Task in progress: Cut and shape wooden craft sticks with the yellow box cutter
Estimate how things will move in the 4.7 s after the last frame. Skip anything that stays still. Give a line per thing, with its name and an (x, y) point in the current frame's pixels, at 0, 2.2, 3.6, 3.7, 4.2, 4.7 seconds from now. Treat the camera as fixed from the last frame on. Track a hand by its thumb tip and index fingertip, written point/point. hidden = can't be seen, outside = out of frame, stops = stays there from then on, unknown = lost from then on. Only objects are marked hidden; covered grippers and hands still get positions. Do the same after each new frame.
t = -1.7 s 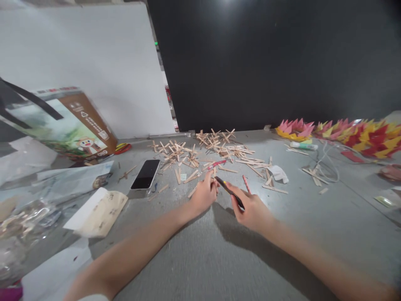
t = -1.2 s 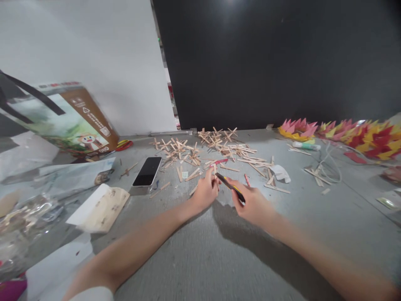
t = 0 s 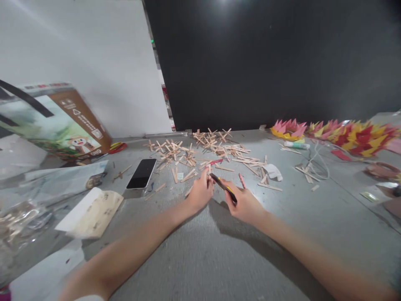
yellow and black box cutter: (224, 187) (209, 170) (227, 183) stops
left hand: (211, 180)/(211, 170) (218, 181)/(225, 187) (212, 179)/(212, 169) stops
right hand: (228, 195)/(218, 182) (211, 174)/(204, 161) (231, 188)/(224, 180) stops

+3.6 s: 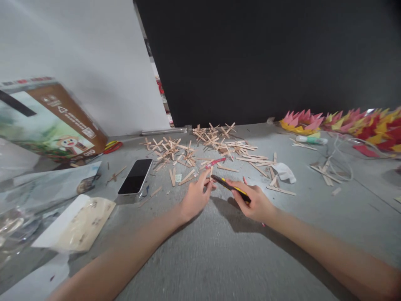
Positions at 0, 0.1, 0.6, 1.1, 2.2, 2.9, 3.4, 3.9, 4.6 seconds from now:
yellow and black box cutter: (231, 188) (230, 189) (229, 190) (228, 187) (237, 177) (237, 182) (236, 170) stops
wooden craft stick: (211, 174) (210, 173) (209, 174) (209, 174) (212, 169) (227, 176) (284, 188) outside (188, 160)
left hand: (214, 182)/(213, 170) (215, 183)/(213, 171) (216, 182)/(211, 174) (210, 180)/(211, 171) (219, 171)/(213, 166) (230, 182)/(230, 185) unknown
right hand: (235, 193)/(227, 184) (235, 195)/(227, 185) (234, 197)/(225, 186) (233, 195)/(224, 185) (238, 180)/(229, 168) (233, 180)/(229, 178) (174, 203)/(139, 230) unknown

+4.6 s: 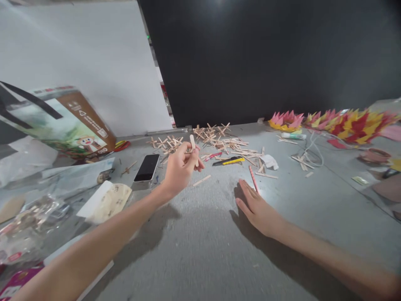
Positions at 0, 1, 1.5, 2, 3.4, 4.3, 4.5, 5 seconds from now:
yellow and black box cutter: (230, 161) (230, 161) (230, 161) (230, 161) (243, 147) (231, 175) stops
wooden craft stick: (194, 146) (248, 128) (216, 142) (205, 161) (220, 191) (218, 186) stops
left hand: (200, 150)/(199, 154) (259, 141)/(254, 147) (224, 149)/(221, 155) (213, 162)/(208, 162) (226, 194)/(218, 181) (225, 193)/(217, 178) stops

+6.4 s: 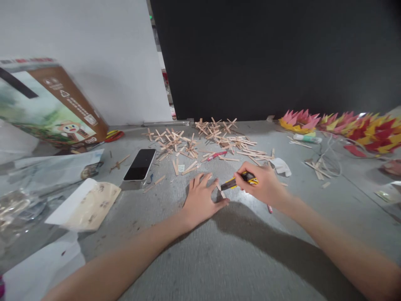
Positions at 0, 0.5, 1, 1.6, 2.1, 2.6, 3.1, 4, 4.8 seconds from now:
right hand: (237, 176)/(241, 181) (236, 176)/(241, 181) (237, 177)/(241, 181) (237, 177)/(241, 181) (237, 177)/(240, 182) (237, 177)/(240, 182) (237, 177)/(241, 181) (236, 179)/(239, 182) (230, 184)/(232, 188)

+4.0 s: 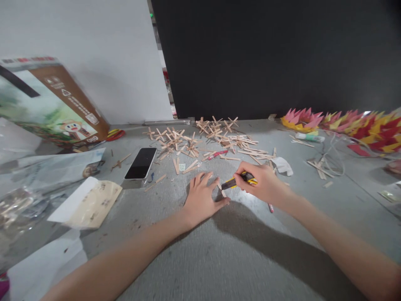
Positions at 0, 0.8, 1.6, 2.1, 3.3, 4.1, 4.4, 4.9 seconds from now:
yellow and black box cutter: (239, 180) (235, 185) (227, 187) (229, 186) (237, 201) stops
wooden craft stick: (222, 191) (222, 191) (222, 191) (218, 189) (214, 180) stops
left hand: (229, 201)/(221, 181) (230, 200)/(222, 182) (231, 202)/(222, 183) (227, 197)/(215, 171) (217, 192)/(219, 180) stops
right hand: (237, 178)/(240, 181) (231, 184)/(233, 187) (231, 187)/(231, 191) (233, 188)/(231, 191) (240, 206)/(230, 189) (239, 210)/(231, 190) stops

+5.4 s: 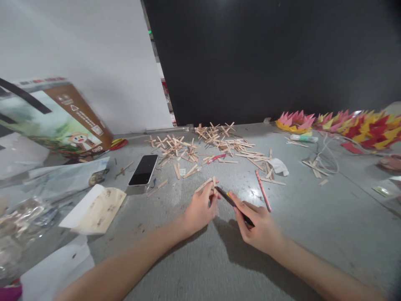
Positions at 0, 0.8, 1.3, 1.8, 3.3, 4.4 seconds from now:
yellow and black box cutter: (235, 206) (232, 204) (233, 205) (233, 207) hidden (234, 183)
wooden craft stick: (214, 184) (212, 184) (213, 184) (213, 184) hidden (215, 169)
left hand: (216, 194)/(220, 184) (215, 193)/(216, 179) (215, 194)/(218, 181) (216, 194)/(218, 181) (209, 185)/(216, 172) (222, 175)/(214, 176)

